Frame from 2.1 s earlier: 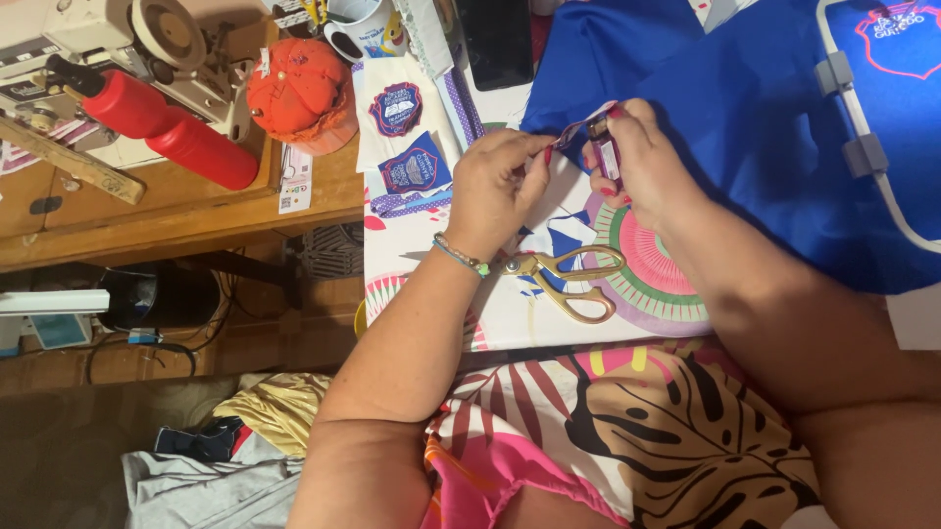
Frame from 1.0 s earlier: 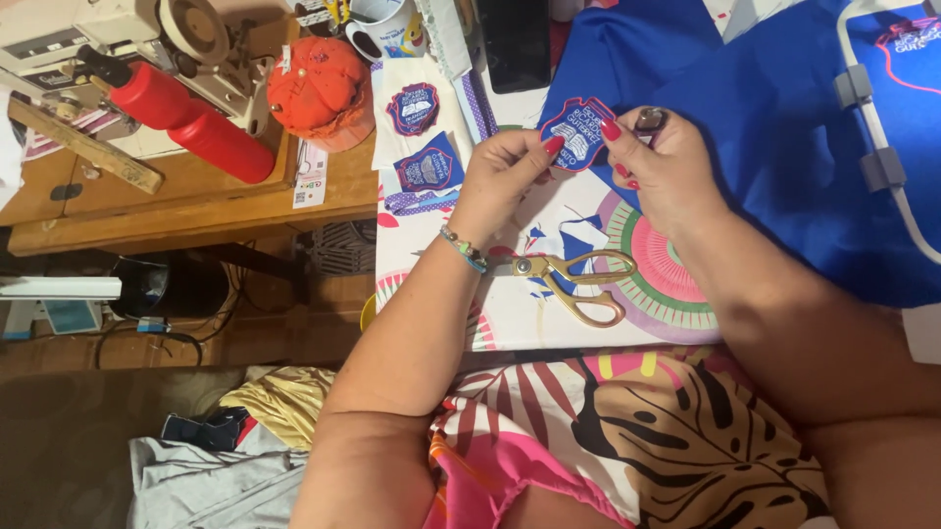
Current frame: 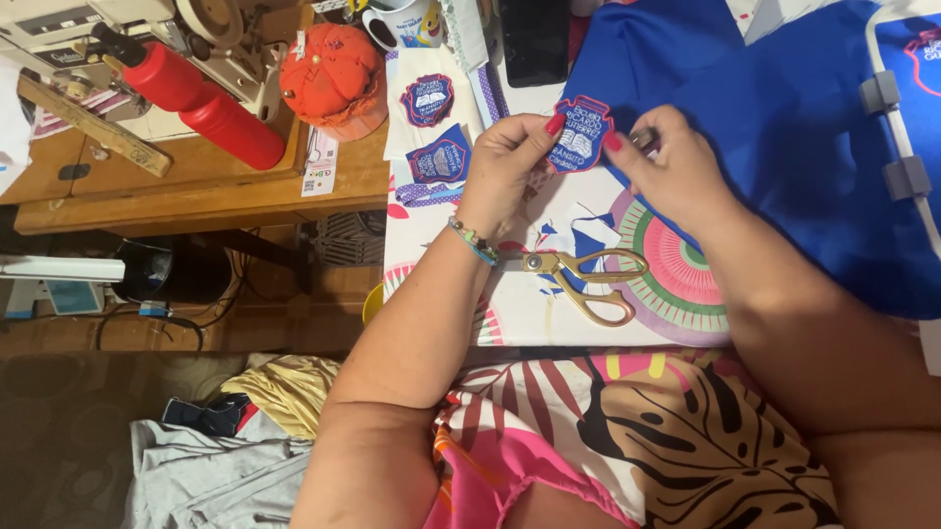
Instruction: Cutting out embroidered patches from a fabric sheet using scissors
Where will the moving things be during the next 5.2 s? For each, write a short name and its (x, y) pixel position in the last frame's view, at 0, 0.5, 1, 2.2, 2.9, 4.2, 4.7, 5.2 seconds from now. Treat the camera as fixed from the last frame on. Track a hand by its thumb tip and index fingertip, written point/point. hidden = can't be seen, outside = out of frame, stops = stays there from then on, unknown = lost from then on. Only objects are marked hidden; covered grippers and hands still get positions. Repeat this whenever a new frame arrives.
trimmed shield-shaped embroidered patch: (579, 134) (582, 136) (583, 157) (585, 155) (601, 141) (619, 203) (630, 214) (633, 214)
purple lighter: (644, 141) hidden hidden hidden hidden (628, 162) stops
left hand: (563, 118)/(569, 130) (568, 117)/(574, 124) (577, 126)/(580, 138) (567, 124)/(575, 138) (595, 181)/(588, 172) (628, 219)/(616, 236) (626, 231)/(589, 242) (627, 230)/(610, 253)
right hand: (603, 137)/(632, 140) (622, 134)/(615, 125) (596, 158)/(600, 119) (631, 124)/(621, 133) (641, 112)/(635, 130) (620, 172)/(634, 178) (634, 186)/(658, 194) (634, 176)/(687, 200)

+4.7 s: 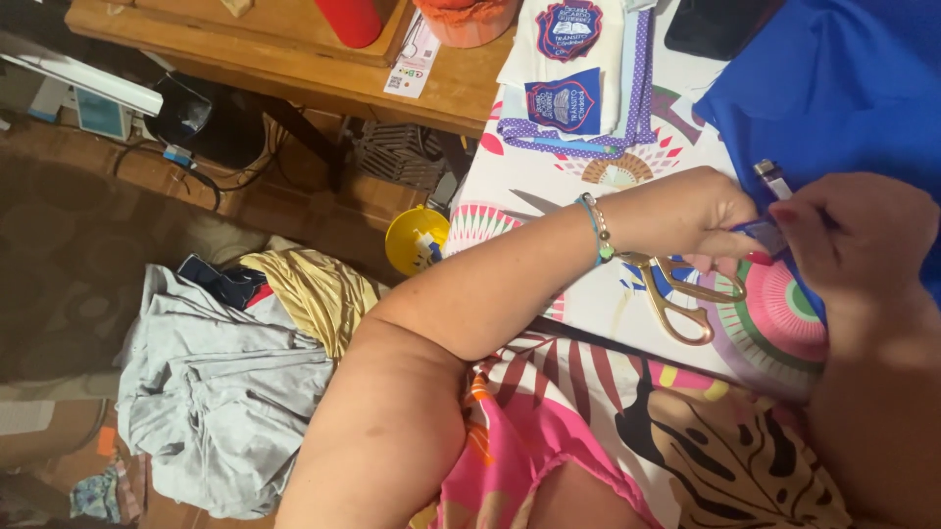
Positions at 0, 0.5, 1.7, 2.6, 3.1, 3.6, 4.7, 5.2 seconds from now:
trimmed shield-shaped embroidered patch: (763, 235) (761, 235) (722, 201) (563, 27) stops
embroidered patch on blue fabric square: (563, 103) (563, 103) (563, 103) (563, 103) (563, 103) (568, 103) (585, 77) (767, 73)
left hand: (765, 254)/(707, 250) (768, 253)/(726, 270) (712, 199)/(690, 186) outside (603, 97)/(595, 26) (577, 76)/(531, 40) (576, 73)/(558, 57) (735, 70)/(737, 17)
right hand: (780, 206)/(790, 222) (773, 194)/(816, 239) (771, 184)/(770, 161) (733, 192)/(738, 189) (726, 189)/(725, 198) (798, 158)/(790, 143) (774, 162)/(767, 146) (752, 182)/(761, 126)

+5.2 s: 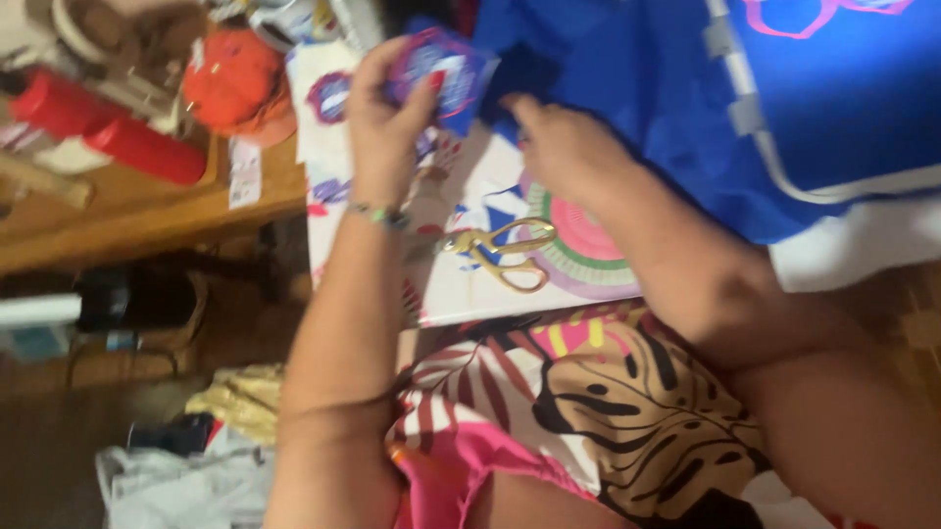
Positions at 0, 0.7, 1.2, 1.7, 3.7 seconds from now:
embroidered patch on blue fabric square: (440, 75) (446, 123) (446, 120) (451, 114) (459, 138)
left hand: (434, 78)/(408, 43) (447, 99)/(463, 111) (438, 87)/(446, 137) (458, 103)/(466, 89) (489, 129)/(475, 155)
right hand: (524, 145)/(506, 101) (489, 143)/(495, 121) (493, 160)/(492, 121) (489, 134)/(499, 94) unknown

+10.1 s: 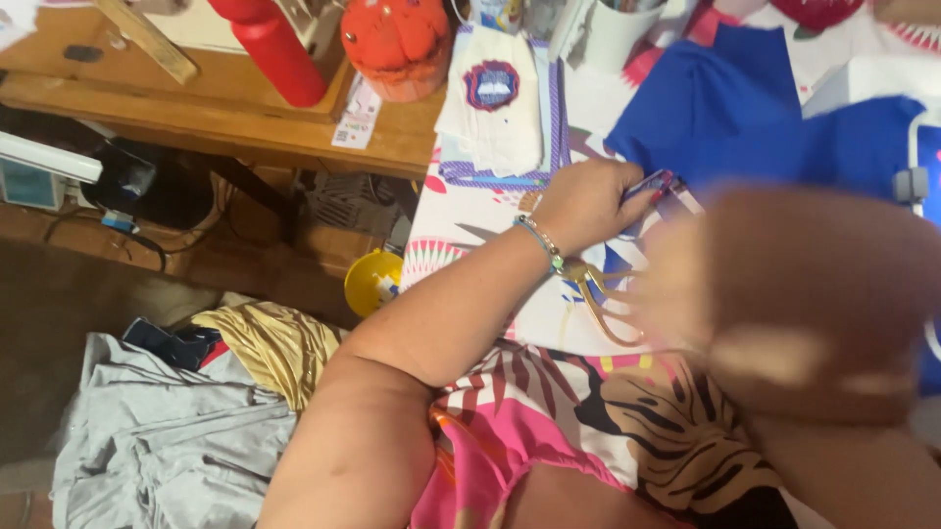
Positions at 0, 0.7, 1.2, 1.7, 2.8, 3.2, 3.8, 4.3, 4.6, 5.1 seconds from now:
embroidered patch on blue fabric square: (650, 184) (661, 186) (655, 176) (632, 136) (628, 132) (582, 126) (596, 65) (595, 66) (595, 68) (588, 65)
gold-handled scissors: (582, 276) (582, 276) (582, 276) (589, 266) (592, 264) (628, 226) (647, 157) (644, 163) stops
left hand: (641, 182)/(612, 184) (664, 191)/(645, 204) (651, 193)/(646, 188) (615, 105)/(596, 124) (609, 97)/(602, 108) (571, 112)/(579, 78) (585, 74)/(580, 69) (600, 81)/(599, 82) (600, 81)/(602, 86) (592, 75)/(594, 79)
right hand: (615, 267)/(594, 257) (591, 39)/(587, 52) unknown

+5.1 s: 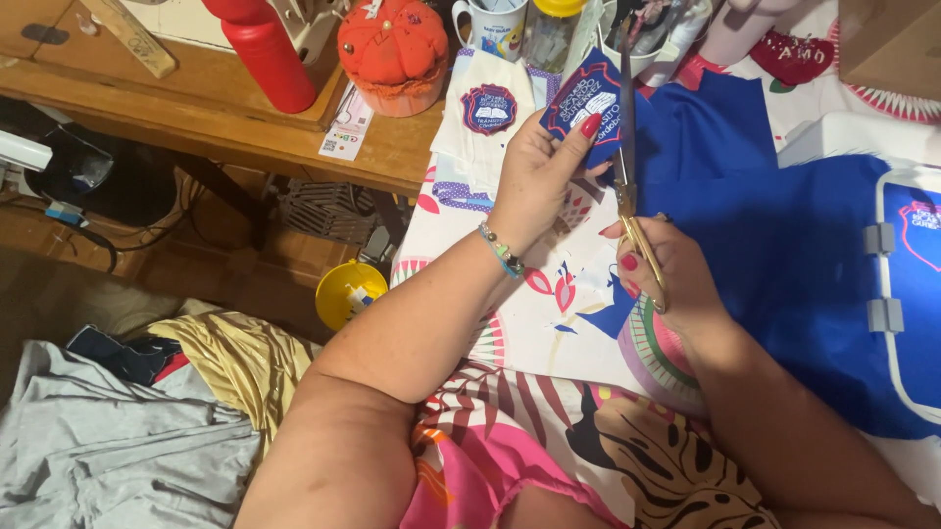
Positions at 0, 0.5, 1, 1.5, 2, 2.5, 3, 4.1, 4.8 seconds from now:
embroidered patch on blue fabric square: (588, 107) (593, 111) (598, 117) (597, 118) (596, 121) (604, 127) (603, 127) (614, 135) (593, 138)
left hand: (593, 117)/(593, 120) (596, 121)/(595, 129) (607, 130)/(606, 133) (601, 133)/(601, 137) (603, 130)/(605, 134) (613, 136)/(615, 138) (612, 138)/(614, 141) (618, 149)/(618, 141) (601, 126)/(603, 119)
right hand: (623, 256)/(611, 238) (625, 253)/(611, 237) (628, 251)/(605, 233) (629, 248)/(602, 238) (627, 247)/(600, 236) (630, 248)/(603, 238) (634, 248)/(611, 239) (647, 247)/(624, 231) (629, 257)/(618, 239)

